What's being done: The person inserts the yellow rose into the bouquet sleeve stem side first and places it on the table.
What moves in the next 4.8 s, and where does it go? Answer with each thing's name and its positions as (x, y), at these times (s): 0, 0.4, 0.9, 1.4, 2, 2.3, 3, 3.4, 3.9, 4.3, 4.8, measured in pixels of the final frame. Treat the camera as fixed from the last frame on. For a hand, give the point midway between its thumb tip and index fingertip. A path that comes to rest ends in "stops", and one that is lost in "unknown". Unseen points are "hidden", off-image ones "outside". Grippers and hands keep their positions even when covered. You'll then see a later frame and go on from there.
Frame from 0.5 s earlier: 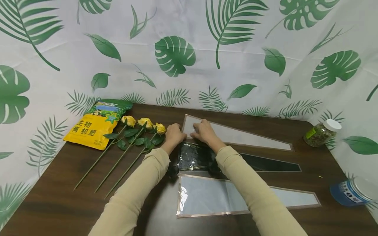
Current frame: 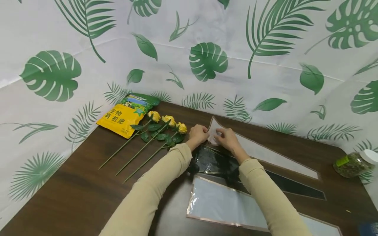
pale pink bouquet sleeve: (254, 149) (256, 147) (259, 150) (260, 147) (261, 146) (261, 146) (262, 146) stops
yellow rose: (165, 144) (165, 144) (165, 144) (165, 146) (165, 148) (176, 148) (209, 91) (210, 107) (213, 116) (215, 117) (216, 120)
left hand: (209, 135) (216, 135) (213, 129) (203, 126) (165, 148) (177, 147) (209, 94) (209, 108) (211, 114) (214, 117) (211, 117)
right hand: (216, 132) (220, 125) (224, 127) (229, 128) (229, 127) (231, 128) (229, 129) (226, 126) (225, 124) stops

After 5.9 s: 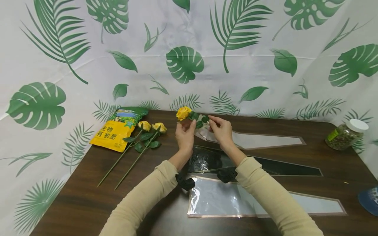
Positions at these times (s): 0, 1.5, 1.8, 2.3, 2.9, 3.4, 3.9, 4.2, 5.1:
pale pink bouquet sleeve: (244, 140) (246, 140) (246, 138) (252, 139) (244, 138) stops
black bouquet sleeve: (232, 162) (232, 162) (232, 162) (232, 162) (232, 162) (232, 162) (232, 162) (232, 162) (247, 166)
yellow rose: (201, 121) (215, 131) (217, 132) (224, 133) (228, 136) (229, 136) stops
left hand: (194, 120) (200, 123) (206, 129) (205, 126) (203, 133) (203, 133) (188, 137) (183, 157) (203, 155)
right hand: (211, 118) (209, 116) (208, 116) (226, 124) (240, 137) (241, 135) (229, 137) (210, 156) (205, 147)

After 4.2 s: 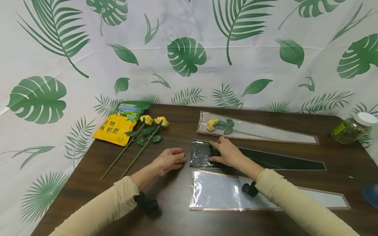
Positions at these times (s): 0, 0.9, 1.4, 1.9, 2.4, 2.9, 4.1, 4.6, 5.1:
black bouquet sleeve: (251, 157) (253, 161) (251, 158) (254, 161) (254, 161) (254, 160) (252, 162) (251, 166) (252, 166)
yellow rose: (148, 140) (148, 140) (148, 140) (148, 140) (146, 141) (157, 138) (180, 119) (181, 128) (185, 125)
left hand: (185, 152) (205, 150) (200, 147) (167, 138) (145, 146) (158, 143) (187, 120) (191, 129) (188, 123)
right hand: (212, 151) (208, 142) (212, 143) (215, 143) (214, 142) (215, 142) (212, 140) (210, 134) (209, 135)

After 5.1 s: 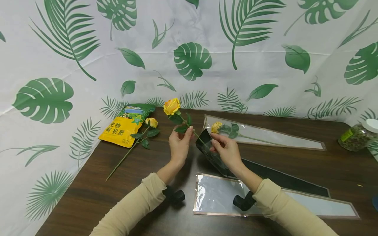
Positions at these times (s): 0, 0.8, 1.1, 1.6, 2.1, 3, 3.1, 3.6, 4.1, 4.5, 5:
black bouquet sleeve: (255, 170) (256, 169) (256, 168) (256, 167) (256, 165) (256, 159) (252, 153) (255, 161) (254, 159) stops
yellow rose: (189, 127) (194, 135) (194, 136) (203, 140) (212, 144) (223, 149) (224, 148) (231, 155) stops
left hand: (192, 125) (195, 129) (192, 129) (195, 130) (195, 132) (208, 145) (208, 146) (208, 151) (203, 152) (191, 173) (205, 188)
right hand: (213, 138) (213, 135) (212, 135) (211, 134) (212, 132) (208, 132) (207, 133) (238, 156) (247, 157) (225, 182) (220, 188)

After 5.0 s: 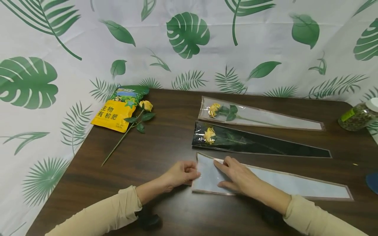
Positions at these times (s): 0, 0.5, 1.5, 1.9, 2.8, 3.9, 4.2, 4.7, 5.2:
pale blue-white bouquet sleeve: (263, 182) (268, 184) (225, 185) (256, 181) (264, 171) (269, 183) (269, 177) (268, 179) (267, 180)
left hand: (203, 174) (215, 165) (178, 151) (196, 156) (211, 159) (214, 160) (209, 159) (204, 157) (127, 136)
right hand: (218, 173) (213, 158) (212, 154) (208, 155) (212, 159) (215, 159) (219, 158) stops

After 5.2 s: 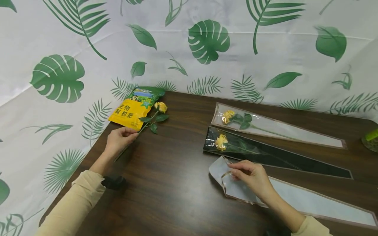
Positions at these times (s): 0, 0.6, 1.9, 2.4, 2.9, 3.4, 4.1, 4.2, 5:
yellow rose: (146, 123) (152, 125) (202, 136) (203, 136) (206, 144) (207, 146) (207, 146) (207, 147) (210, 148)
left hand: (140, 134) (144, 140) (216, 155) (215, 147) (216, 151) (211, 145) (204, 141) (204, 142) (206, 145)
right hand: (231, 168) (232, 168) (230, 160) stops

